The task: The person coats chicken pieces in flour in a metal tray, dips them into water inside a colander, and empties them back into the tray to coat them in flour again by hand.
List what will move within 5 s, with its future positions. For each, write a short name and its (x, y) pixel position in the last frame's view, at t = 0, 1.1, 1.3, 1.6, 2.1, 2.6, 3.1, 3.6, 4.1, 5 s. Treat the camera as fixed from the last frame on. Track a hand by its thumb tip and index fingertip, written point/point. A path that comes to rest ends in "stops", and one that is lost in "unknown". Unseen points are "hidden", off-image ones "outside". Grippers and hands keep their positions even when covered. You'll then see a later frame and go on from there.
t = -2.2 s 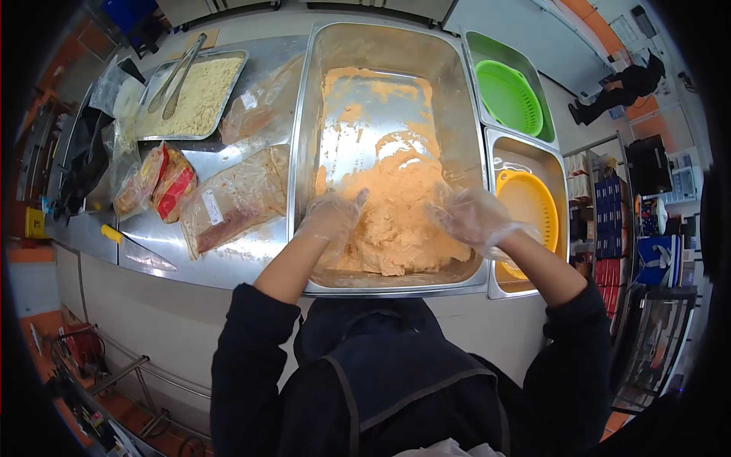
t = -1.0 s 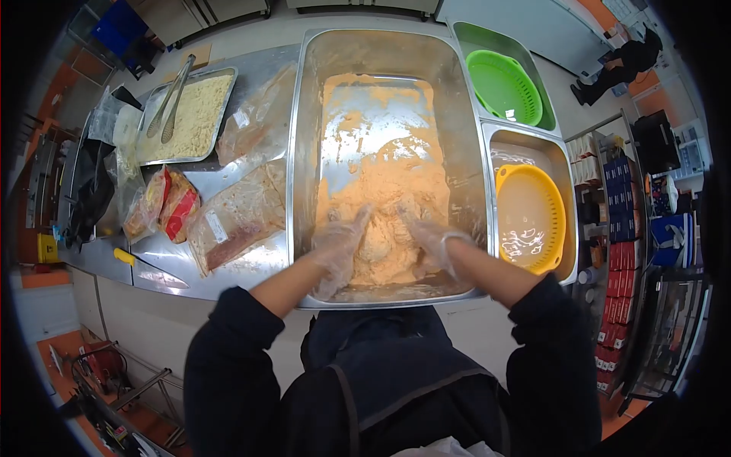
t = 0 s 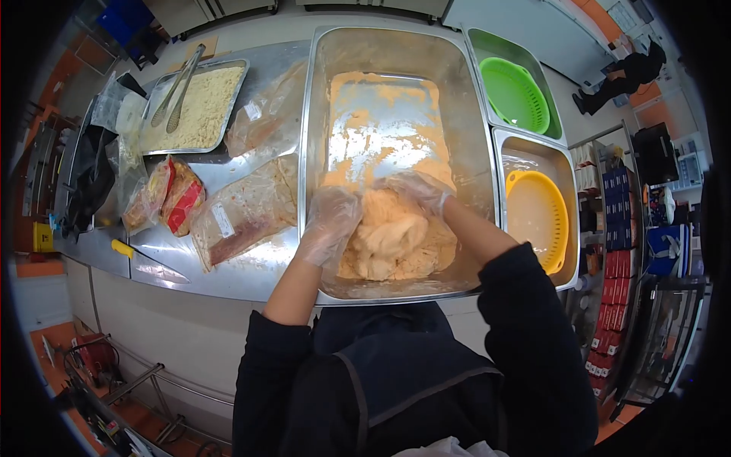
flour-coated chicken pieces: (388, 234) (395, 219) (400, 226) (404, 240) (411, 228) (408, 224) (407, 207) (397, 208) (391, 230) (400, 225)
left hand: (362, 195)/(350, 209) (354, 190)/(347, 208) (358, 184)/(347, 189) (375, 184)/(352, 205) (414, 206)/(387, 212) (365, 177)/(350, 181) (398, 196)/(380, 202) (361, 186)/(360, 186) (359, 187)/(354, 170) (371, 184)/(359, 199)
right hand: (383, 180)/(373, 184) (416, 173)/(407, 151) (373, 164)/(364, 160) (407, 229)/(400, 212) (415, 204)/(431, 195) (454, 238)/(443, 213) (419, 191)/(418, 188) (433, 151)/(430, 143) (399, 207)/(391, 202) (444, 198)/(439, 185)

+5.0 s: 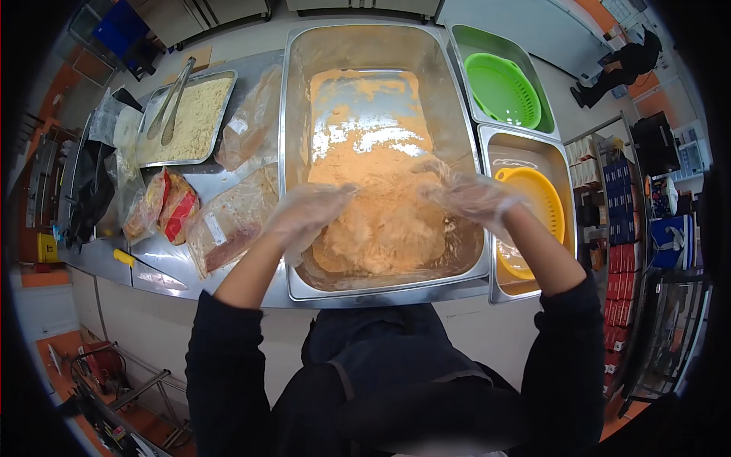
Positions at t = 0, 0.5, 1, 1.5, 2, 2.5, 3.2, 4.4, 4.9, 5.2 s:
flour-coated chicken pieces: (383, 228) (389, 213) (387, 213) (385, 227) (385, 219) (382, 222) (385, 236) (385, 231) (386, 238) (385, 226)
left hand: (352, 189)/(343, 204) (364, 187)/(362, 191) (329, 160)/(313, 162) (354, 189)/(328, 200) (359, 193)/(361, 207) (338, 170)/(334, 181) (378, 215)/(370, 208) (354, 192)/(359, 184) (361, 221)/(359, 203) (350, 211)/(353, 199)
right hand: (423, 200)/(421, 187) (393, 174)/(400, 173) (378, 133)/(377, 125) (405, 185)/(401, 176) (415, 202)/(410, 175) (364, 163)/(358, 159) (397, 214)/(407, 213) (397, 186)/(391, 185) (387, 204)/(410, 196) (402, 203)/(405, 190)

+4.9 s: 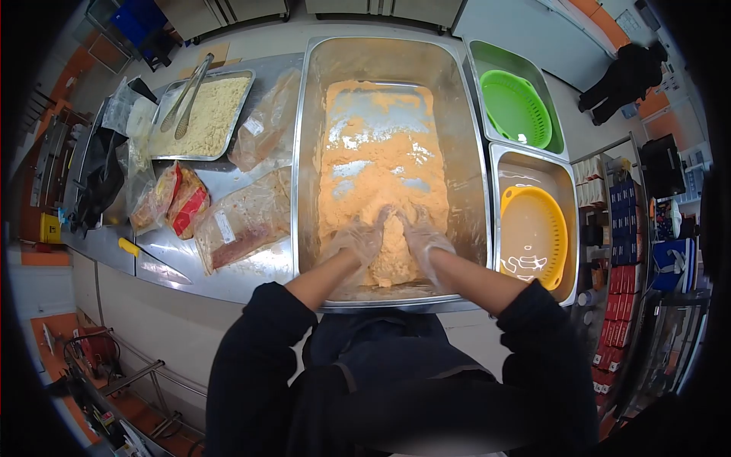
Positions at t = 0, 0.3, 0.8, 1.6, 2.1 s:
left hand: (368, 229)/(368, 212) (360, 219)/(363, 208) (377, 227)/(369, 208) (379, 259)/(366, 239) (348, 223)/(346, 214)
right hand: (396, 215)/(419, 208) (411, 215)/(414, 203) (423, 251)/(399, 214) (415, 189)/(400, 177) (392, 216)/(378, 201)

